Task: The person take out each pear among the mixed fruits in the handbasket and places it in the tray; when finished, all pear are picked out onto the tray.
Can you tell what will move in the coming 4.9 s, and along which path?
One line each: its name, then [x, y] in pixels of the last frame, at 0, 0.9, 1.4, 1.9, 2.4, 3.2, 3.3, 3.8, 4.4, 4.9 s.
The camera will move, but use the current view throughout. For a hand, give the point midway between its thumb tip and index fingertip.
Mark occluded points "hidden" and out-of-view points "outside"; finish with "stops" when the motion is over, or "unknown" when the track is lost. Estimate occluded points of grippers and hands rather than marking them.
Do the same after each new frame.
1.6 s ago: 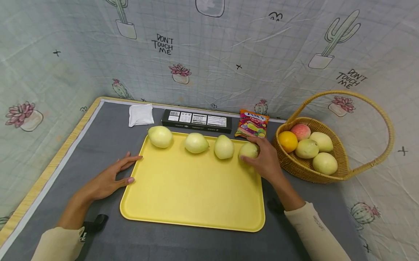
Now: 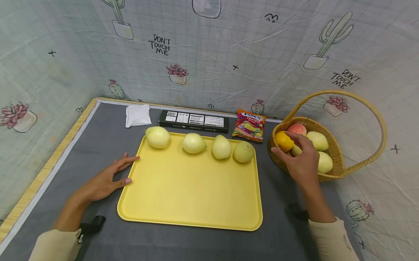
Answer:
pale green pear: [301, 149] [301, 149] [303, 148] [304, 148] [306, 145] [306, 139] [305, 137] [291, 135] [266, 135] [243, 137]
right hand: [279, 141] [303, 143] [301, 143] [301, 146] [305, 142] [306, 136] [304, 136] [292, 134] [266, 135] [242, 137]

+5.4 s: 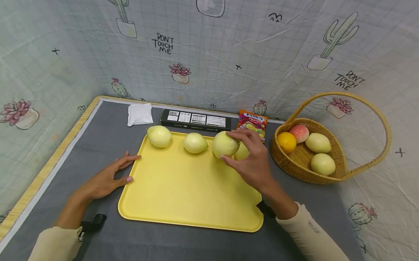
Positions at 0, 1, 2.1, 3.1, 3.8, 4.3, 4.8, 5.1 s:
pale green pear: [225, 145] [190, 157] [162, 165] [156, 165] [159, 168] stops
right hand: [222, 146] [185, 159] [156, 165] [149, 164] [162, 161] [182, 151] [205, 143] [217, 138]

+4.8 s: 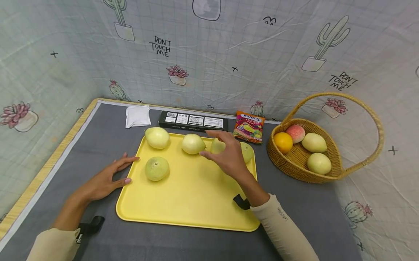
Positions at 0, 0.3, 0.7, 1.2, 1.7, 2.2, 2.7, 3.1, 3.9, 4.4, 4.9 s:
right hand: [202, 143] [214, 138] [229, 135] [249, 133] [269, 132] [287, 132] [304, 131] [312, 132] [312, 136] [311, 138] [315, 136]

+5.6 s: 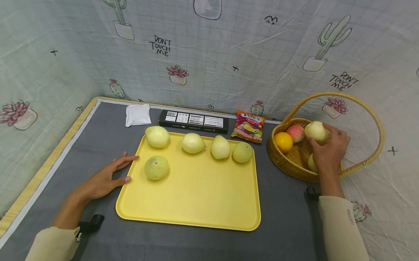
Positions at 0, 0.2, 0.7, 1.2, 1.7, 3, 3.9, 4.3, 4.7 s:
pale yellow-green pear: [317, 133] [318, 131] [310, 126] [285, 127] [264, 133] [212, 154] [200, 167] [199, 168] [197, 164]
right hand: [316, 129] [317, 128] [310, 125] [286, 127] [264, 134] [208, 156] [194, 167] stops

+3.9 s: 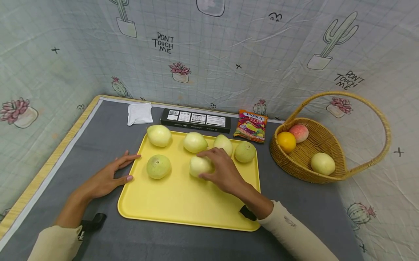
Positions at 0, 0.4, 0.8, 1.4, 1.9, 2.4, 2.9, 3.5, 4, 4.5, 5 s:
pale yellow-green pear: [323, 164] [323, 164] [323, 164] [323, 164] [323, 164] [323, 164] [323, 164] [323, 164] [319, 160] [314, 156] [313, 151]
right hand: [196, 166] [196, 167] [197, 165] [210, 158] [238, 152] [280, 149] [307, 150] [316, 150] [313, 152] [312, 151] [312, 146]

